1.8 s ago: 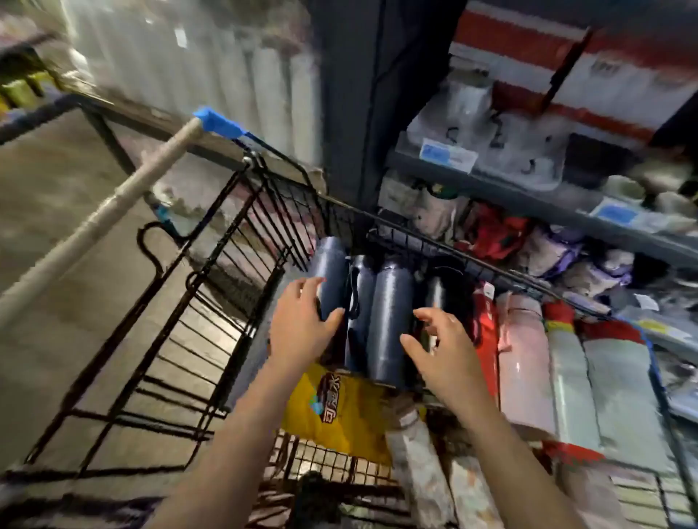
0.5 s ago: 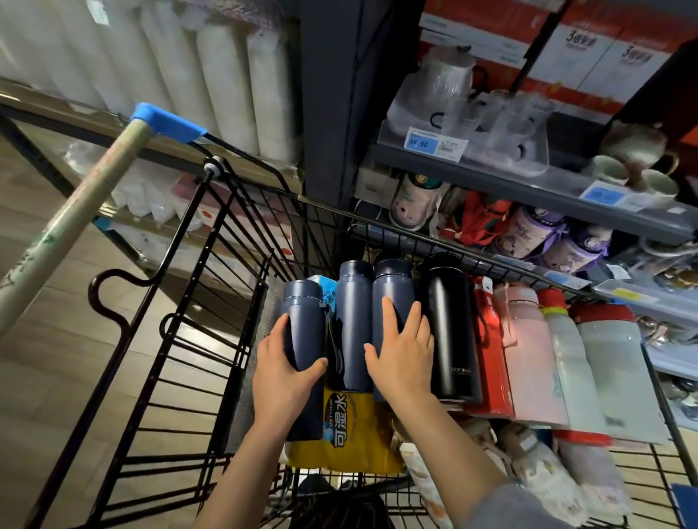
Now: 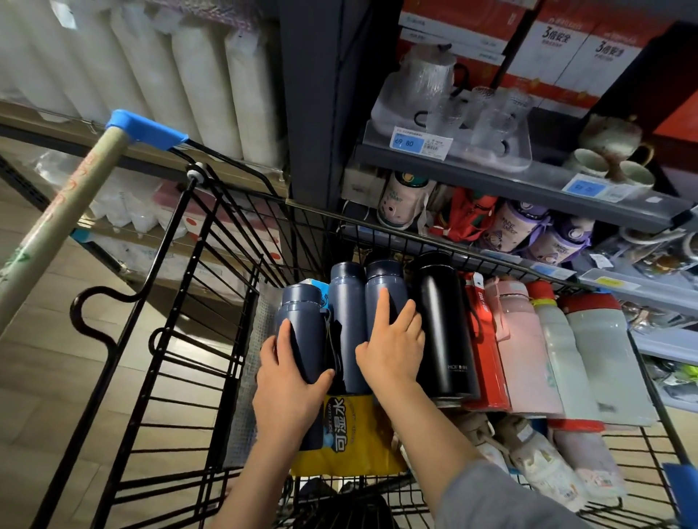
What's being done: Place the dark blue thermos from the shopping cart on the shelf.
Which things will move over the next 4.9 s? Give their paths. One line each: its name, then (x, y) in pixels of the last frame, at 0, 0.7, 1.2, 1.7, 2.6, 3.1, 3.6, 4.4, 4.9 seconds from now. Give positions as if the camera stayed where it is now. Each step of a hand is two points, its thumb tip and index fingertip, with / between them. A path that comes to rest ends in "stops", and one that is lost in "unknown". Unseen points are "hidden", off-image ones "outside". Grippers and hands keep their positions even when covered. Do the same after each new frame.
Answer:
dark blue thermos: (304, 362) (318, 369) (309, 365) (305, 363) (313, 359) (313, 360) (307, 360) (314, 366) (517, 397)
dark blue thermos: (387, 325) (386, 331) (386, 332) (385, 338) (384, 338) (385, 340) (372, 342) (372, 352) (688, 442)
left hand: (331, 368)/(282, 319) (341, 372)/(292, 325) (335, 368)/(283, 323) (332, 365)/(280, 322) (337, 364)/(288, 318) (338, 365)/(288, 319) (332, 363)/(281, 319) (339, 370)/(290, 319) (546, 420)/(488, 339)
right hand: (369, 339)/(391, 287) (363, 334)/(391, 284) (364, 337)/(389, 288) (368, 353)/(383, 292) (365, 340)/(404, 283) (367, 349)/(390, 285) (356, 349)/(390, 285) (353, 369)/(389, 298) (635, 441)/outside

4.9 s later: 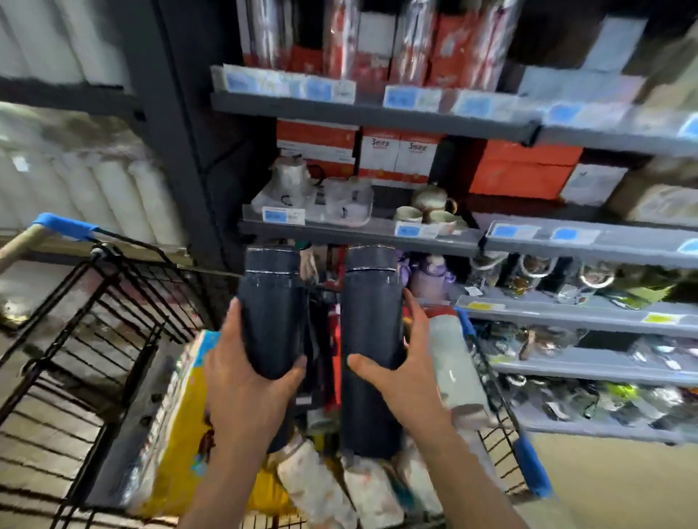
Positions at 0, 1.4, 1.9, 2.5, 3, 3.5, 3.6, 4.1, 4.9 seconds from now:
dark blue thermos: (272, 344) outside outside outside outside outside outside outside outside
dark blue thermos: (372, 349) outside outside outside outside outside outside outside outside
left hand: (306, 363)/(237, 300) outside outside outside outside outside outside outside outside
right hand: (347, 358)/(401, 296) outside outside outside outside outside outside outside outside

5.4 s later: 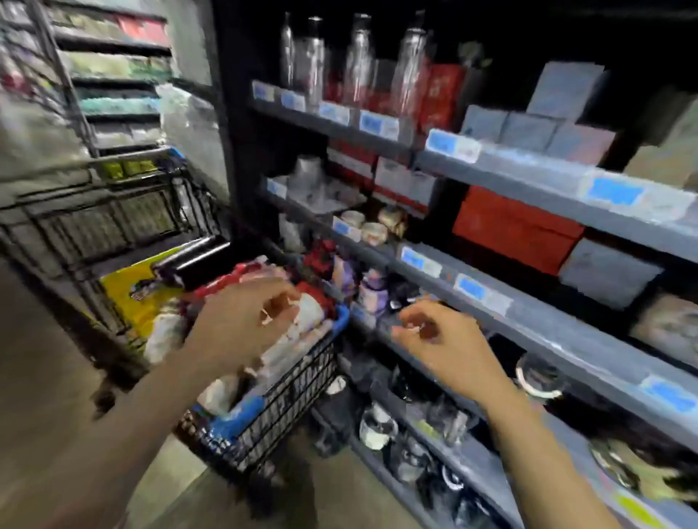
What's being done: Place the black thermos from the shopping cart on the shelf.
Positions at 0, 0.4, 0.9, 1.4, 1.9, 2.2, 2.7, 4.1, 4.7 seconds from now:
dark blue thermos: (188, 257) (188, 257) (188, 257) (188, 257) (188, 257) (188, 257) (187, 258) (179, 268) (168, 263)
black thermos: (207, 265) (207, 265) (207, 265) (217, 262) (210, 262) (179, 236) (136, 246) (116, 238) (118, 234)
left hand: (299, 309)/(298, 306) (161, 328)/(168, 323) (178, 275)/(181, 269) (226, 267)/(228, 238) (219, 263)/(225, 236) (183, 246)/(190, 213) (142, 250)/(147, 226) (117, 243)/(118, 216) (118, 243)/(120, 212)
right hand: (389, 333)/(401, 331) (245, 324)/(252, 320) (231, 283)/(235, 282) (202, 277)/(207, 273) (190, 264)/(199, 263) (186, 248)/(193, 247) (172, 246)/(197, 238) (157, 258)/(197, 244) (148, 253)/(185, 235)

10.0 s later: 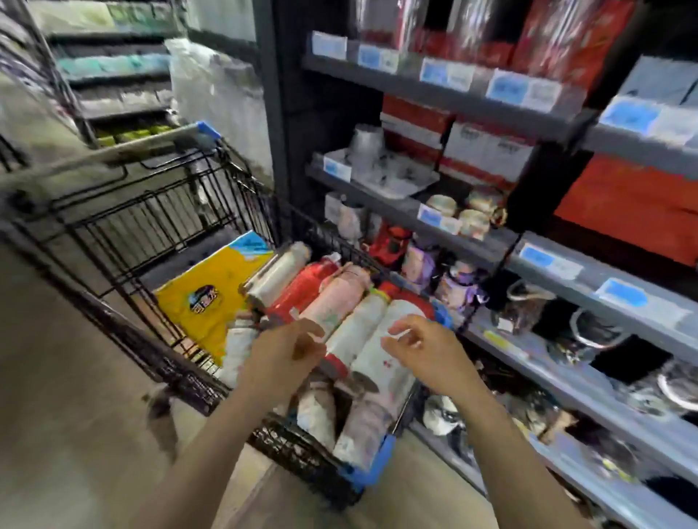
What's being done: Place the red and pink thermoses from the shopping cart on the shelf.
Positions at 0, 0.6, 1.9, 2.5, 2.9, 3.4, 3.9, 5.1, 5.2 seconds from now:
red thermos with strap: (302, 290) (302, 290) (298, 278) (275, 264) (268, 261) (268, 235) (498, 203) hidden hidden
pink thermos with strap: (334, 304) (334, 304) (325, 292) (325, 295) (308, 290) (316, 270) (676, 279) hidden hidden
left hand: (322, 348)/(324, 341) (294, 318)/(293, 310) (307, 287)/(303, 259) (284, 276)/(275, 246) (279, 274)/(269, 244) (279, 256)/(268, 220) (513, 261)/(483, 174) unknown
right hand: (378, 340)/(386, 336) (337, 336)/(344, 325) (318, 291)/(345, 280) (307, 303)/(343, 278) (292, 298)/(329, 273) (301, 284)/(337, 253) (601, 294)/outside unknown

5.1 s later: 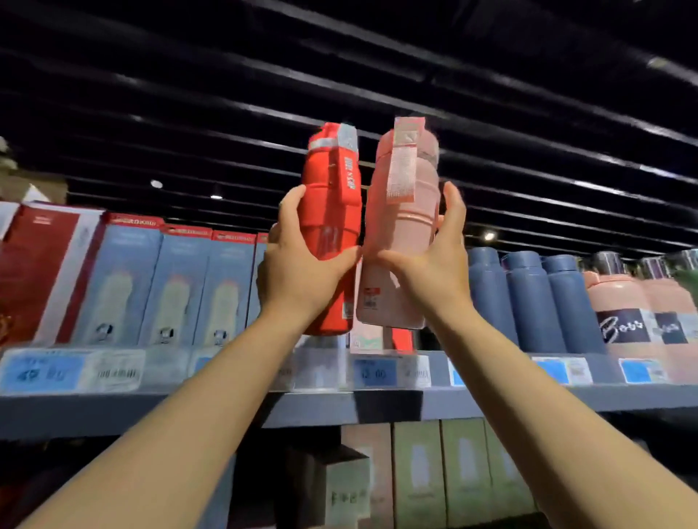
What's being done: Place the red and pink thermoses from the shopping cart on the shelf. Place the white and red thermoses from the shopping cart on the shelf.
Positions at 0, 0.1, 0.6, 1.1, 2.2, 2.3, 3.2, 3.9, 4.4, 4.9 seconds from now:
red thermos with strap: (330, 229) (328, 248) (335, 292) (334, 293) (339, 300) (343, 300) (182, 368) hidden hidden hidden
pink thermos with strap: (399, 225) (396, 242) (384, 289) (384, 293) (382, 300) (386, 301) hidden hidden hidden hidden
left hand: (364, 246)/(308, 189) (358, 262)/(307, 205) (353, 313)/(316, 239) (350, 318)/(307, 239) (345, 328)/(315, 259) (344, 306)/(328, 261) unknown
right hand: (365, 249)/(445, 179) (366, 262)/(438, 197) (359, 311)/(411, 238) (364, 326)/(405, 249) (360, 324)/(399, 262) (369, 320)/(394, 268) unknown

